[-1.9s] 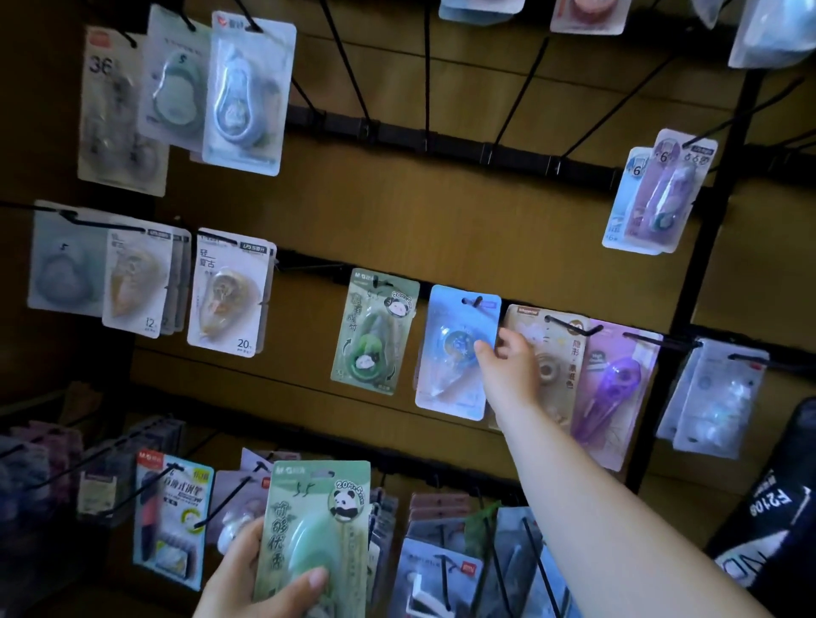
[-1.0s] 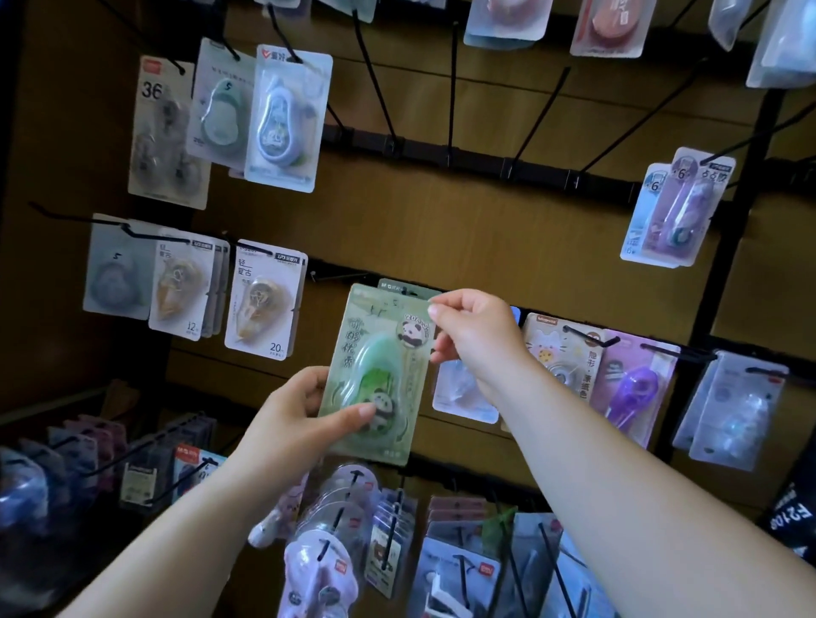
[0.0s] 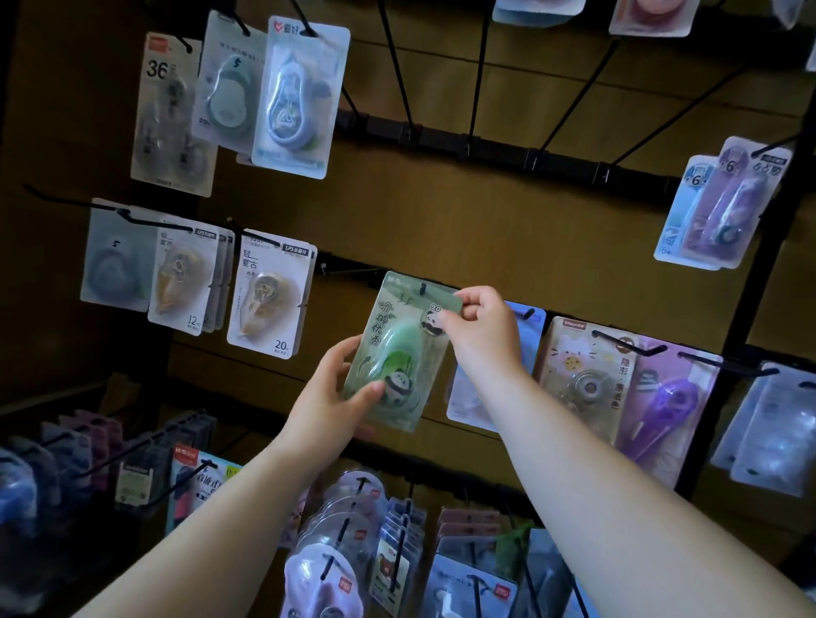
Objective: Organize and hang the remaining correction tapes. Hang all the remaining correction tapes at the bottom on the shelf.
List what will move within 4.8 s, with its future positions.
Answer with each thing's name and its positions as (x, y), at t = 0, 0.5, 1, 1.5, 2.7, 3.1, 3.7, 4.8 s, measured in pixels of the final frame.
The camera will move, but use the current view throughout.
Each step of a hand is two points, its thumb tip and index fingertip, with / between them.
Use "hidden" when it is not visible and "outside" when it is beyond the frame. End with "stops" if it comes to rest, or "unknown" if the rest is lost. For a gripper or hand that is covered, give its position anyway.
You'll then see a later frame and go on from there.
green panda correction tape pack: (400, 352) (411, 339) (420, 346) stops
left hand: (383, 376)/(372, 330) (394, 355)/(361, 316) outside outside outside outside outside outside
right hand: (438, 307)/(447, 299) (441, 308)/(454, 290) outside outside outside outside outside outside

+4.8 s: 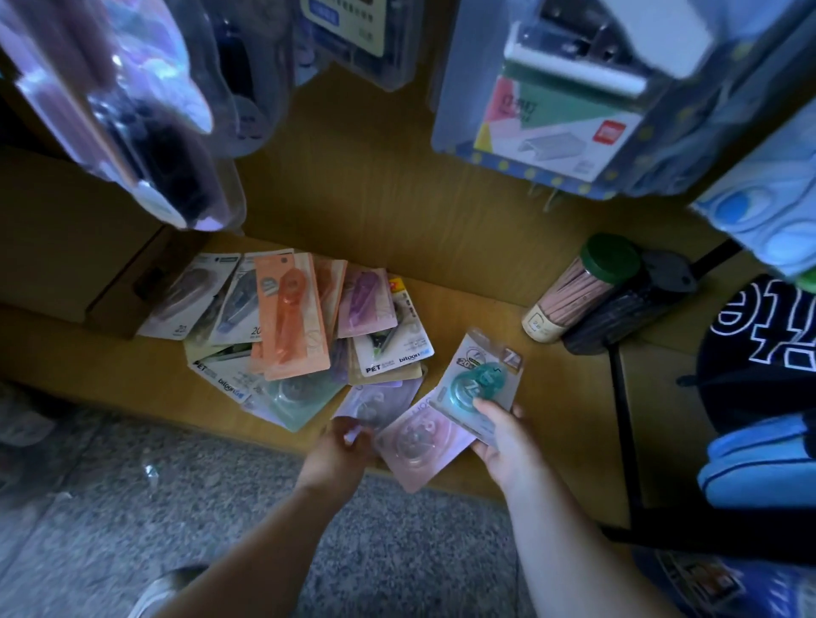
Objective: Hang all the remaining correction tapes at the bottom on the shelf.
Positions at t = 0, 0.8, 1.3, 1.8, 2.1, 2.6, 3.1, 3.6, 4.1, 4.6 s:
teal correction tape pack: (478, 385) (502, 409) (554, 413) (579, 432) outside hidden hidden hidden hidden hidden
pink Moon correction tape pack: (422, 441) (462, 473) (501, 464) (528, 524) hidden hidden hidden hidden hidden hidden
lavender Moon correction tape pack: (375, 405) (427, 397) (433, 453) (436, 494) (492, 540) hidden hidden hidden hidden hidden
left hand: (364, 428)/(366, 429) (417, 391)/(401, 413) (429, 458)/(398, 446) (446, 512)/(449, 470) outside/(534, 563) unknown
right hand: (467, 401)/(482, 393) (483, 428)/(498, 419) (534, 422)/(542, 405) (549, 434)/(562, 419) (600, 510)/(616, 478) unknown

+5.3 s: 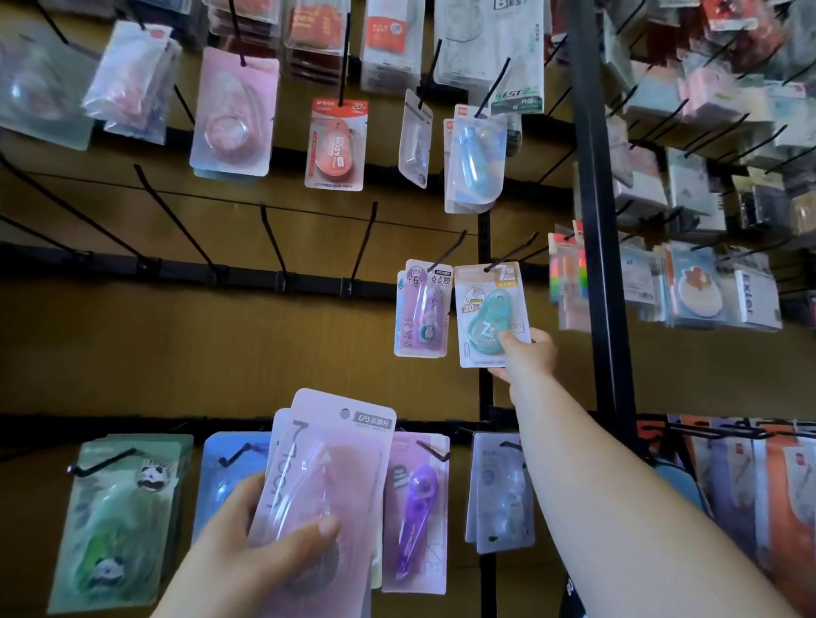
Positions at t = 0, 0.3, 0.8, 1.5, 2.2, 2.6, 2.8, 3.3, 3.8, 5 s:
pink Moon correction tape pack: (325, 503) (277, 526) (275, 542) (389, 345) (367, 255) (365, 246) (369, 259) (356, 293) (343, 303) (343, 303)
lavender Moon correction tape pack: (274, 465) (230, 492) (214, 505) (260, 536) (146, 515) (133, 515) (138, 504) (64, 489) (213, 433) (369, 257)
left hand: (343, 541)/(324, 478) (316, 563)/(303, 494) (312, 544)/(294, 493) (305, 562)/(279, 475) (223, 523)/(190, 453) (223, 562)/(202, 445) (222, 540)/(200, 442) (146, 588)/(174, 418) (264, 448)/(234, 380) (336, 284)/(327, 241)
right hand: (498, 332)/(508, 330) (489, 356)/(522, 340) (326, 509)/(332, 519) (436, 331)/(433, 334) (413, 254)/(406, 251) (402, 263)/(396, 259) (411, 259)/(402, 266) (399, 288)/(389, 280) (324, 314)/(316, 331) (407, 244)/(402, 206)

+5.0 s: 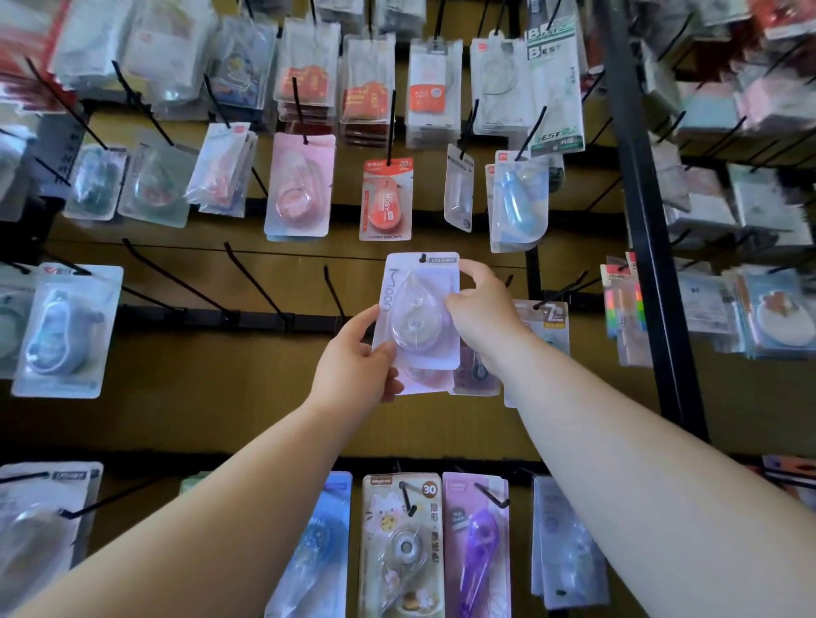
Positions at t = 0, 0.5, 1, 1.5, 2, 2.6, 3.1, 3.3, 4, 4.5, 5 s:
lavender Moon correction tape pack: (420, 312) (416, 334) stops
left hand: (390, 337)/(381, 297) (394, 371)/(381, 322) (404, 385)/(381, 342) outside unknown
right hand: (454, 294)/(448, 258) (442, 330)/(441, 279) (445, 346)/(446, 294) (426, 561)/(423, 567) outside outside outside outside outside outside unknown

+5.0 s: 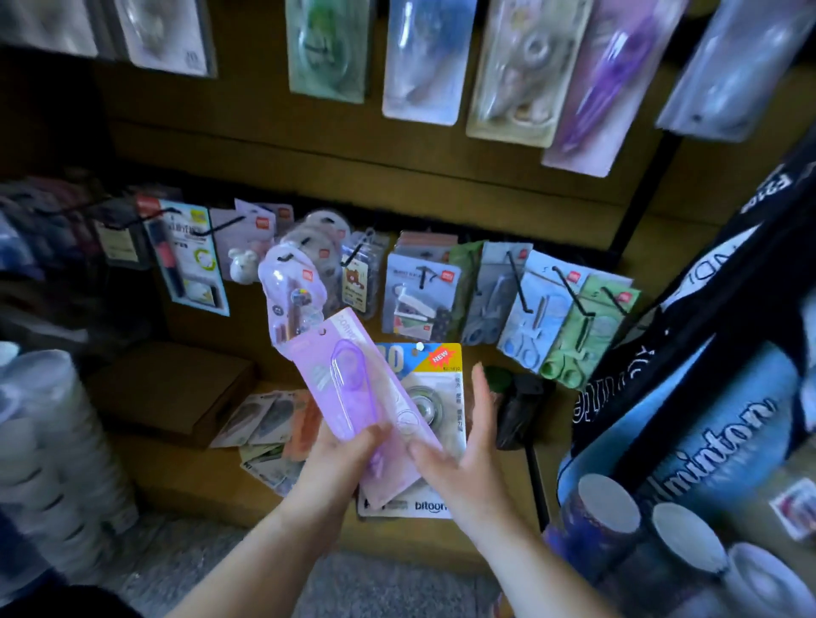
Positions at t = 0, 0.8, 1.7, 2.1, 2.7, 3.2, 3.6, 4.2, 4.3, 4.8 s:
purple correction tape on pink card: (361, 404) (473, 194) (571, 197) (664, 110) (707, 63) (642, 74) (620, 82) stops
green PET 30 correction tape pack: (421, 427) (550, 221) (515, 236) (515, 209) (518, 172) (496, 146) (477, 128) (467, 125) (462, 108) (427, 71)
lavender cat correction tape pack: hidden hidden (447, 195) (446, 166) (444, 128) (426, 108) (409, 91) (398, 66) (388, 52) (270, 32)
left hand: (392, 429)/(395, 392) (562, 246)/(546, 223) (524, 282)/(491, 205) (512, 251)/(492, 175) (527, 223)/(491, 139) (497, 197)/(469, 114) (477, 179)/(449, 102) (476, 161)/(440, 81) (474, 152)/(430, 70) (361, 113)/(324, 41)
right hand: (399, 446)/(455, 361) (536, 225)/(566, 175) (591, 233)/(598, 243) (689, 164)/(699, 137) (739, 108)/(754, 77) (671, 110)/(648, 111) (635, 134)/(634, 132) (470, 175)/(489, 163) (465, 167)/(474, 157) (445, 121)/(441, 118)

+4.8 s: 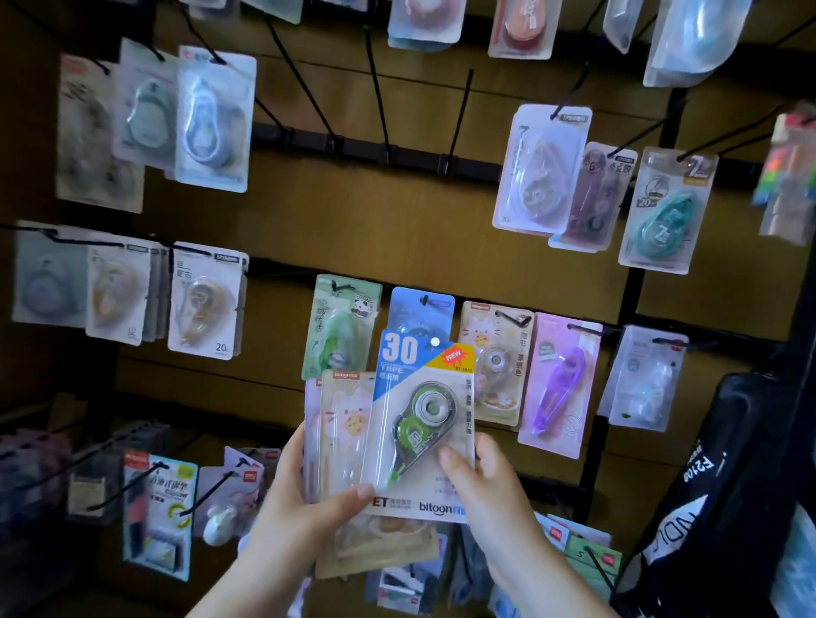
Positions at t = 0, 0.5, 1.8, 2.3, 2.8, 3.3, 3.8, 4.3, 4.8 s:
green PET 30 correction tape pack: (422, 427) (316, 363) (240, 344) (278, 324) stops
beige cat correction tape pack: (354, 471) (203, 466) (69, 474) (103, 468) (153, 476) (314, 476) (469, 447) (539, 399) (509, 378)
lavender cat correction tape pack: (312, 440) (119, 443) outside (13, 437) (76, 447) (252, 445) (390, 478) (396, 481) (399, 477)
left hand: (385, 540)/(346, 414) (211, 477)/(167, 410) outside/(65, 401) (75, 514)/(91, 409) (110, 549)/(138, 424) (308, 535)/(293, 426) (411, 551)/(380, 428) (419, 508)/(382, 431) (412, 546)/(382, 429)
right hand: (434, 450)/(432, 454) (334, 374)/(327, 373) (267, 357)/(252, 364) (294, 336)/(307, 335) (272, 411)/(267, 422) (327, 473)/(348, 451) (496, 441)/(498, 444) (569, 391)/(566, 387) (538, 376)/(533, 378)

